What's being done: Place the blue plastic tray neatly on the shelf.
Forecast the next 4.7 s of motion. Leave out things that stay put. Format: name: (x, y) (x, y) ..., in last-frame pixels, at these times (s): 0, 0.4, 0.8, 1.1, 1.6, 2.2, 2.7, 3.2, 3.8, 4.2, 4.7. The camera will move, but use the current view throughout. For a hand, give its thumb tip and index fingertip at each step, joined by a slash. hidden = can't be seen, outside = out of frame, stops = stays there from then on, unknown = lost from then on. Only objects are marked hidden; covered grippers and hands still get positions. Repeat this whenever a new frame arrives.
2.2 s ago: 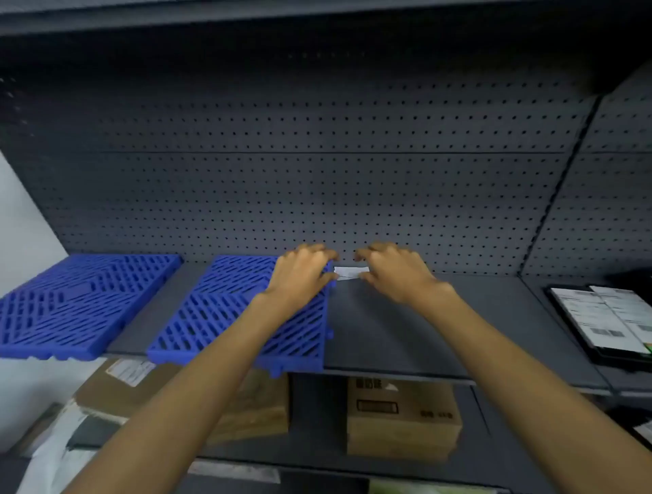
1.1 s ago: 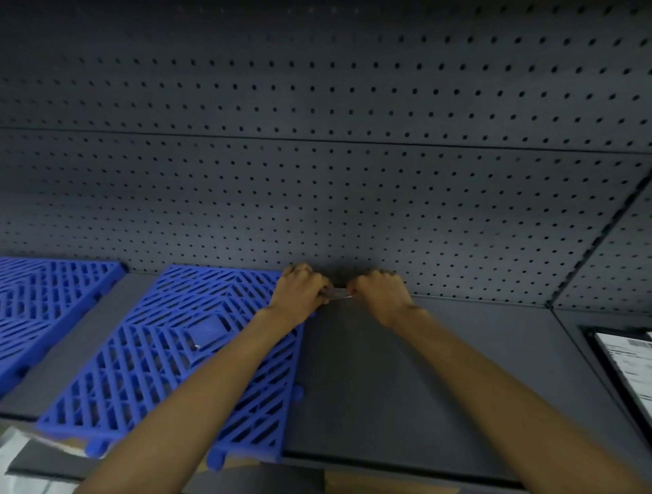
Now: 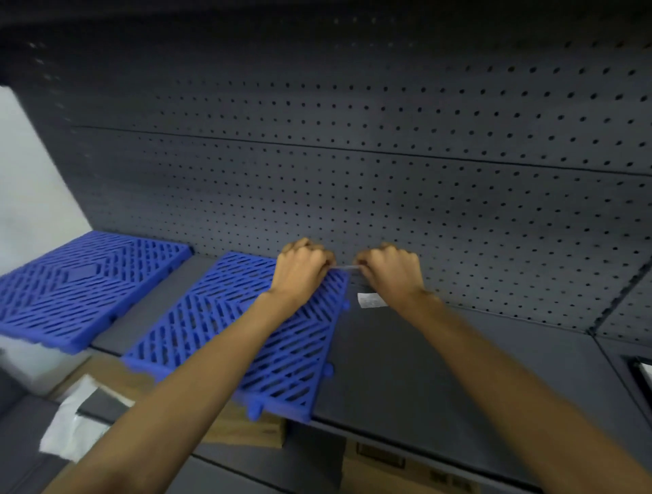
white paper label: (346, 268) (209, 280) (50, 295) outside outside outside stops
left hand: (326, 260)/(331, 261) (185, 270)/(194, 265) (33, 291)/(47, 285) outside outside (5, 308)/(22, 292) (152, 280)/(166, 277) (317, 267)/(325, 262) (372, 291)/(374, 280) (381, 302)/(371, 294) (371, 298)/(373, 293)
right hand: (366, 262)/(363, 265) (227, 258)/(217, 256) (79, 280)/(70, 276) (16, 315)/(7, 313) outside/(1, 316) (75, 309)/(73, 302) (218, 299)/(215, 286) (381, 291)/(372, 279) (401, 295)/(393, 288) (397, 300)/(394, 290) (413, 301)/(397, 293)

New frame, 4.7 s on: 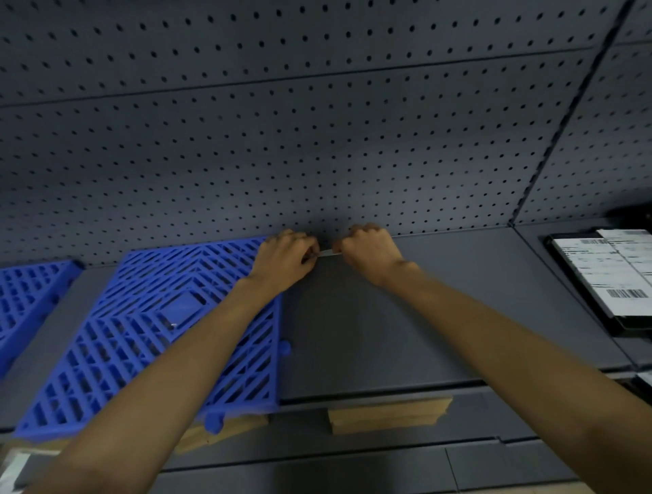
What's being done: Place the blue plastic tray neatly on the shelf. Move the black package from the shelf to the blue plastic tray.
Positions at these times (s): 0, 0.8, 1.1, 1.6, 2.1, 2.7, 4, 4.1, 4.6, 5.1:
white paper label: (327, 253) (170, 345) (137, 396) (139, 410) (132, 407) stops
left hand: (312, 255)/(313, 250) (138, 348)/(148, 340) (95, 406)/(119, 385) (97, 446)/(117, 412) (198, 420)/(210, 391) outside outside outside outside outside
right hand: (355, 245)/(337, 242) (206, 339)/(182, 328) (173, 398)/(157, 386) (179, 420)/(173, 410) (289, 436)/(288, 409) outside outside outside outside outside

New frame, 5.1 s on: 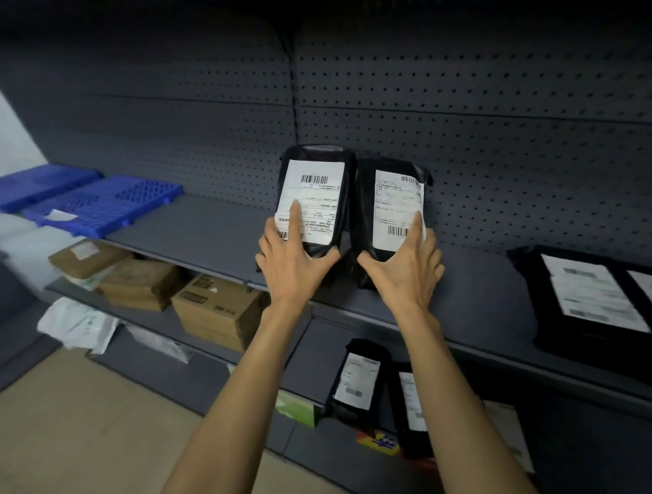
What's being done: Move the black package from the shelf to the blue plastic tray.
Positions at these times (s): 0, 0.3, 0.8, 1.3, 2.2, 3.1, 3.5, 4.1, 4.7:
black package with white shipping label: (311, 206) (188, 204) outside outside outside outside stops
black package with white shipping label: (394, 214) (271, 202) (62, 185) outside (35, 149) (44, 166) stops
left hand: (337, 246)/(293, 201) (214, 241)/(163, 201) outside outside outside (11, 161)/(17, 152) (67, 194)/(81, 183) (174, 284)/(195, 272) (423, 357)/(443, 345)
right hand: (359, 252)/(421, 213) (239, 243)/(297, 200) (28, 226)/(93, 182) outside/(24, 149) (7, 160)/(48, 143) (34, 172)/(59, 167) (73, 210)/(93, 203) (161, 327)/(183, 328) (446, 439)/(485, 437)

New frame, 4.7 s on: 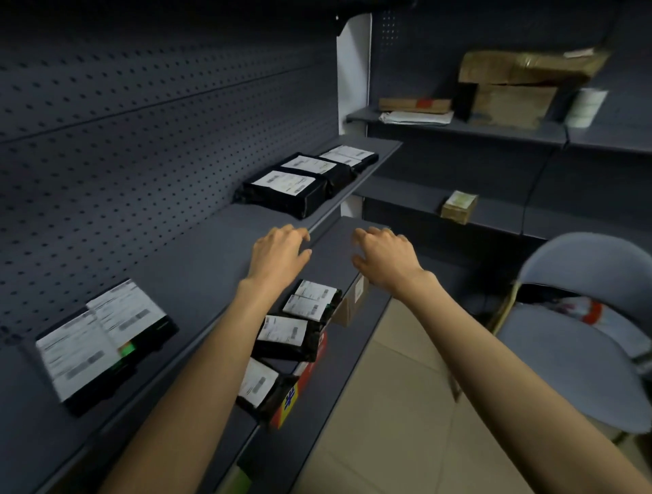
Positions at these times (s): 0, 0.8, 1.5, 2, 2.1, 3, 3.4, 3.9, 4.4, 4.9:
black package with white shipping label: (284, 189) (284, 189) (279, 195) (273, 197) (264, 192) outside hidden hidden hidden hidden
black package with white shipping label: (312, 170) (312, 170) (315, 168) (306, 165) (299, 158) (140, 289) outside hidden hidden hidden
left hand: (308, 249)/(305, 236) (326, 180)/(306, 177) (311, 181)/(275, 183) (310, 188)/(275, 188) (306, 186)/(272, 183) (201, 380)/outside unknown
right hand: (356, 252)/(357, 238) (348, 178)/(351, 166) (326, 179)/(320, 156) (319, 179)/(310, 152) (315, 175)/(304, 145) (206, 326)/(145, 248) outside unknown

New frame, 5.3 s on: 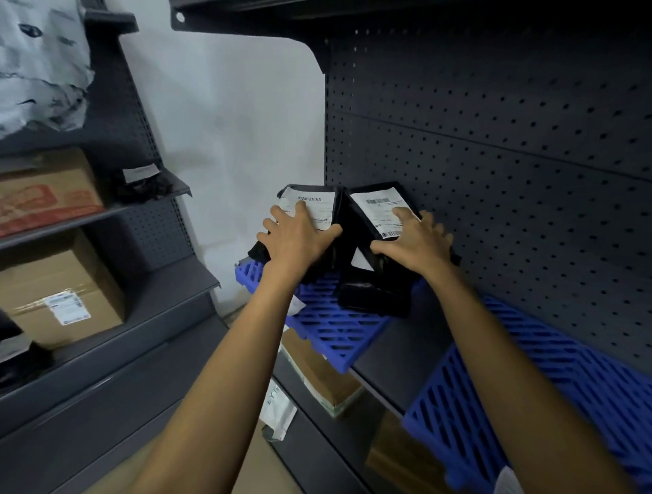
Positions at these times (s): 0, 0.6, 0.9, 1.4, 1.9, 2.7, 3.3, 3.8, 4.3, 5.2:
left hand: (340, 225)/(301, 207) (315, 259)/(309, 223) (312, 326)/(330, 297) outside unknown
right hand: (369, 246)/(397, 209) (374, 274)/(393, 241) (404, 385)/(427, 358) outside unknown

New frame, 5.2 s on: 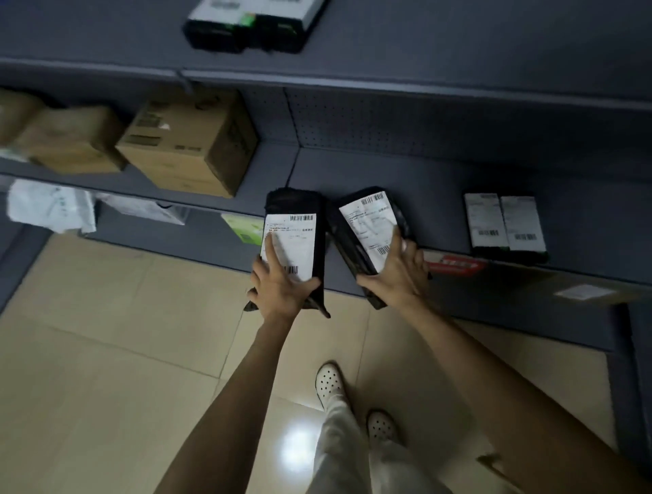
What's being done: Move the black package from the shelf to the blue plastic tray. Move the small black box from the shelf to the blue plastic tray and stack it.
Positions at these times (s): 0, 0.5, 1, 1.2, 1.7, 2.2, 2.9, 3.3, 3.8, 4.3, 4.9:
black package with white shipping label: (291, 247) (75, 290) outside outside outside outside outside outside outside outside hidden
black package with white shipping label: (371, 234) (186, 228) outside outside outside outside outside outside outside outside hidden
left hand: (319, 279)/(267, 236) (130, 334)/outside outside outside outside outside outside outside outside outside outside
right hand: (356, 278)/(399, 226) (193, 300)/(228, 195) outside outside outside outside outside outside outside outside outside

